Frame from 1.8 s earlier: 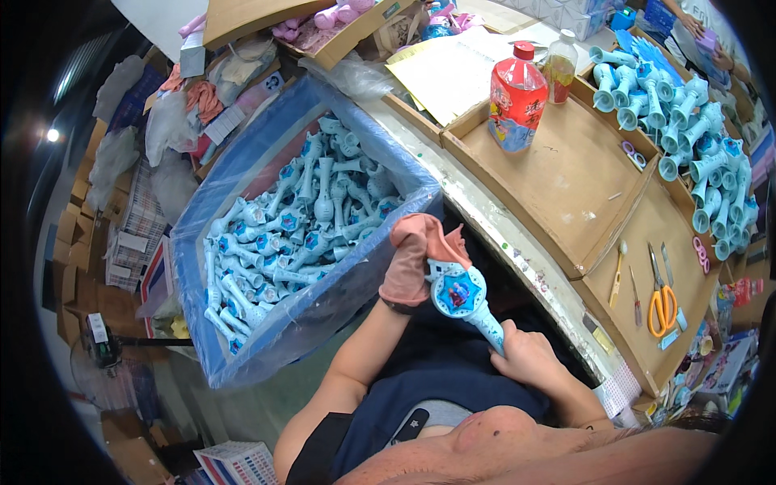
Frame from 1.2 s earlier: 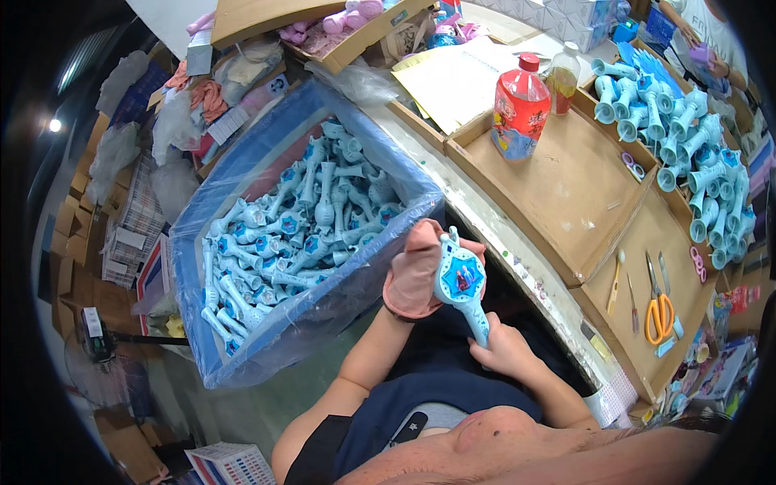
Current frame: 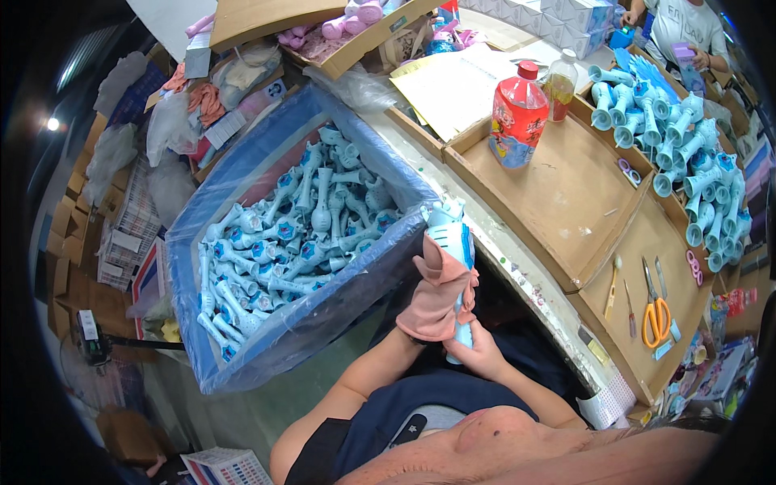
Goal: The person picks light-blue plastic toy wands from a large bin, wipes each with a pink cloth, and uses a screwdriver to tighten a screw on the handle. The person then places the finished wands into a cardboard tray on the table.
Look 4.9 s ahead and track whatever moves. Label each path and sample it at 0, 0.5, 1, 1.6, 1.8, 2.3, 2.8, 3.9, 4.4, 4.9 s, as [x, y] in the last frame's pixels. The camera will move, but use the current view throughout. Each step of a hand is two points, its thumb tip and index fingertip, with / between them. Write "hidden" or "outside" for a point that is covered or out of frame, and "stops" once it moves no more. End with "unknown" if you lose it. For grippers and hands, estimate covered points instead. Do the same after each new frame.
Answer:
light-blue toy wand: [452, 269] [490, 287] [491, 283] [513, 286] [506, 280] [508, 285] [521, 295] [517, 298] [517, 303] [510, 296]
pink cloth: [436, 297] [452, 312] [453, 318] [457, 337] [453, 334] [462, 331] [474, 331] [461, 337] stops
small blade tool with yellow handle: [594, 347] [594, 347] [594, 347] [594, 347] [594, 347] [594, 347] [577, 363] [522, 340] stops
left hand: [465, 275]/[472, 272] [498, 308]/[519, 276] [514, 302]/[520, 286] [507, 325]/[502, 349] [502, 320]/[487, 345] [512, 319]/[502, 336] [518, 329]/[517, 313] [509, 311]/[518, 313] [507, 320]/[507, 328] [501, 319]/[509, 308]
right hand: [445, 341]/[450, 320] [515, 241]/[524, 217] [521, 232]/[526, 211] [573, 221]/[540, 195] [567, 234]/[543, 210] [543, 291]/[547, 266] [570, 368]/[583, 356] [517, 346]/[524, 346] stops

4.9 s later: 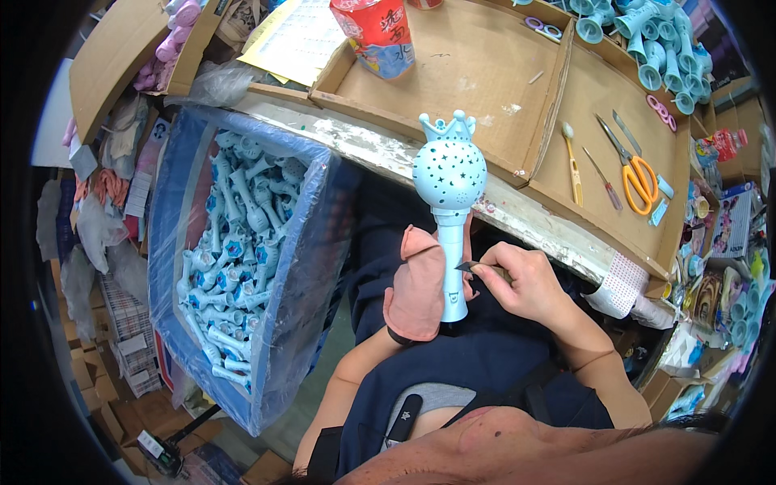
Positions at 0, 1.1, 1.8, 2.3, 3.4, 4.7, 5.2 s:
light-blue toy wand: [451, 218] [457, 219] [464, 197] [473, 191] [447, 279] outside hidden
pink cloth: [416, 287] [430, 279] [442, 269] [414, 269] [381, 267] [257, 348] [210, 301]
small blade tool with yellow handle: [475, 267] [579, 235] stops
left hand: [450, 249]/[457, 230] [476, 240]/[458, 205] [437, 235]/[469, 221] [433, 231]/[456, 239] [426, 250]/[449, 220] [228, 350]/[226, 324] [186, 303]/[191, 274]
right hand: [480, 271]/[487, 271] [567, 234]/[576, 226] [508, 171]/[444, 171] [473, 188]/[453, 188] [429, 271]/[431, 235] outside [510, 6]/outside

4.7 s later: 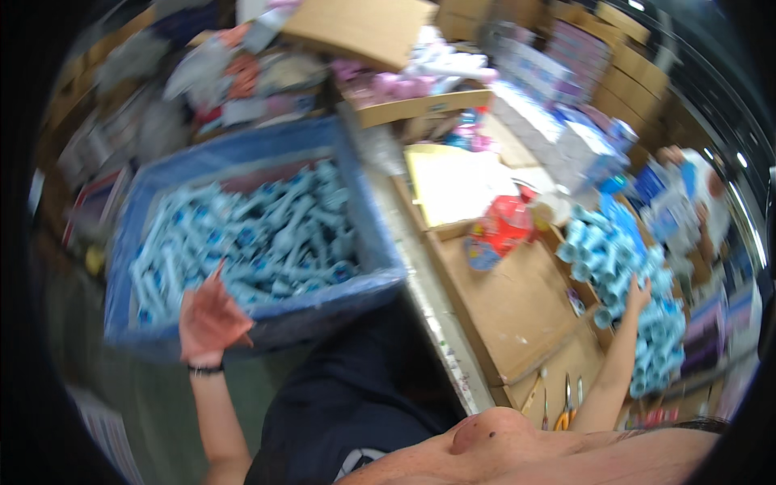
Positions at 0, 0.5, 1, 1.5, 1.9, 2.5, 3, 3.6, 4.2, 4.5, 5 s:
light-blue toy wand: hidden hidden [344, 267] [318, 227] [322, 292] [449, 356] [416, 367] [398, 348] [398, 358] [405, 358] [402, 389]
pink cloth: [216, 315] [207, 241] [225, 248] [229, 261] [244, 263] [377, 318] [383, 330] [367, 314] [379, 332] [372, 340] [382, 330]
left hand: [193, 287]/[216, 275] [190, 215]/[219, 209] [200, 216]/[243, 212] [224, 251]/[217, 244] [286, 249]/[290, 250] [414, 281]/[419, 276] [425, 323]/[445, 330] [407, 293]/[418, 303] [384, 289]/[439, 337] [385, 293]/[430, 322] [408, 317]/[413, 322]
right hand: [633, 277]/[646, 278] [571, 277]/[571, 264] [341, 277]/[336, 266] [313, 240]/[320, 232] [315, 304]/[321, 283] [447, 372]/[426, 362] [395, 407]/[409, 393] [380, 379]/[401, 377] [370, 404]/[373, 397] [386, 394]/[402, 388] [402, 429]/[417, 422]

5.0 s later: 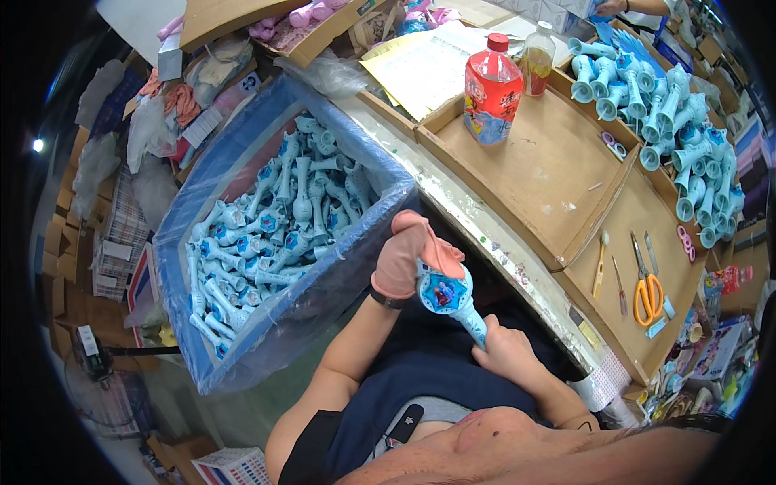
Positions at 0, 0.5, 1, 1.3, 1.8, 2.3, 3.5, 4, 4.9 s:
light-blue toy wand: [458, 307] [459, 302] [470, 307] [473, 308] [463, 300] [462, 301] [449, 287] [430, 266] [504, 269]
pink cloth: [410, 255] [400, 240] [424, 283] [424, 284] [411, 288] [414, 284] [387, 261] [408, 283] [452, 323]
left hand: [430, 230]/[440, 232] [389, 214]/[409, 216] [457, 261]/[508, 282] [462, 252]/[513, 282] [439, 269]/[460, 274] [423, 261]/[448, 261] [380, 220]/[426, 242] [388, 250]/[452, 242] [501, 326]/[501, 301]
right hand: [477, 346]/[490, 333] [473, 343]/[486, 328] [459, 301]/[465, 283] [464, 295]/[468, 279] [470, 298]/[476, 285] [464, 318]/[472, 302] [470, 319]/[480, 299] [467, 311]/[443, 326] [537, 206]/[541, 185]

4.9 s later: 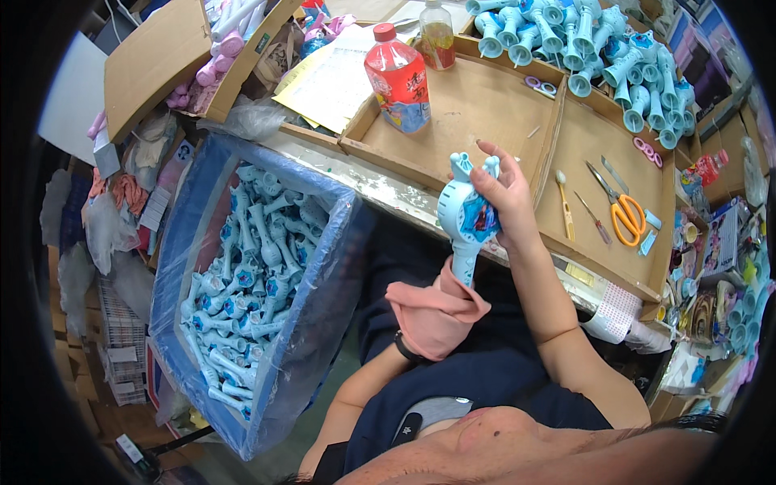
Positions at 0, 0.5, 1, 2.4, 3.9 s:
pink cloth: [436, 313] [430, 314] [422, 296] stops
left hand: [485, 299]/[476, 275] [475, 303]/[475, 292] [468, 281]/[472, 280] [475, 286]/[475, 268] [454, 266]/[484, 278]
right hand: [473, 173]/[474, 151] [487, 164]/[475, 147] [496, 190]/[465, 185] [469, 243]/[452, 236] [460, 245]/[448, 238]

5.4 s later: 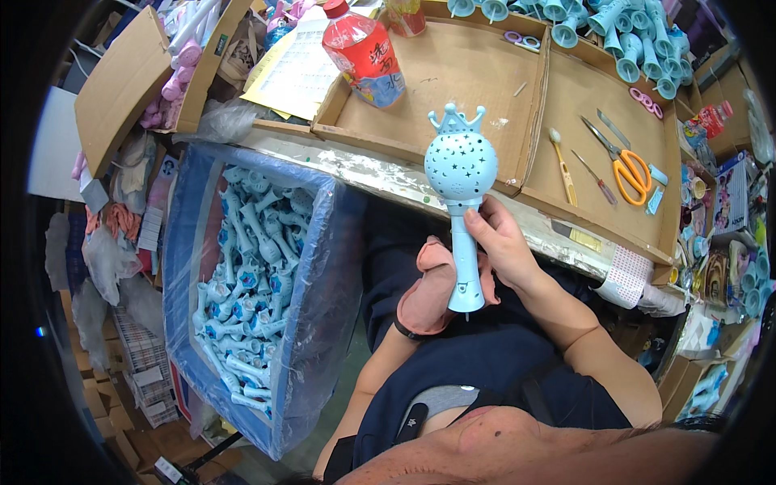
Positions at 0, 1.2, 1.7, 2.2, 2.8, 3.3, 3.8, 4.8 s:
light-blue toy wand: [462, 211] [472, 213] [474, 225] [477, 221] [469, 202] [526, 137] [551, 137] [517, 162]
pink cloth: [432, 289] [433, 296] [429, 306] [429, 303] [437, 286] [437, 268] [438, 268] [409, 151]
left hand: [481, 271]/[490, 283] [471, 260]/[480, 259] [491, 287]/[459, 258] [484, 284]/[469, 262] [468, 243]/[490, 261] [435, 224]/[476, 232] [446, 231]/[466, 223] [407, 190]/[443, 181]
right hand: [470, 207]/[459, 203] [472, 224]/[463, 202] [480, 267]/[464, 208] [479, 264]/[470, 206] [464, 249]/[463, 193] [503, 195]/[523, 139] [539, 201]/[533, 139] [503, 224]/[493, 170]

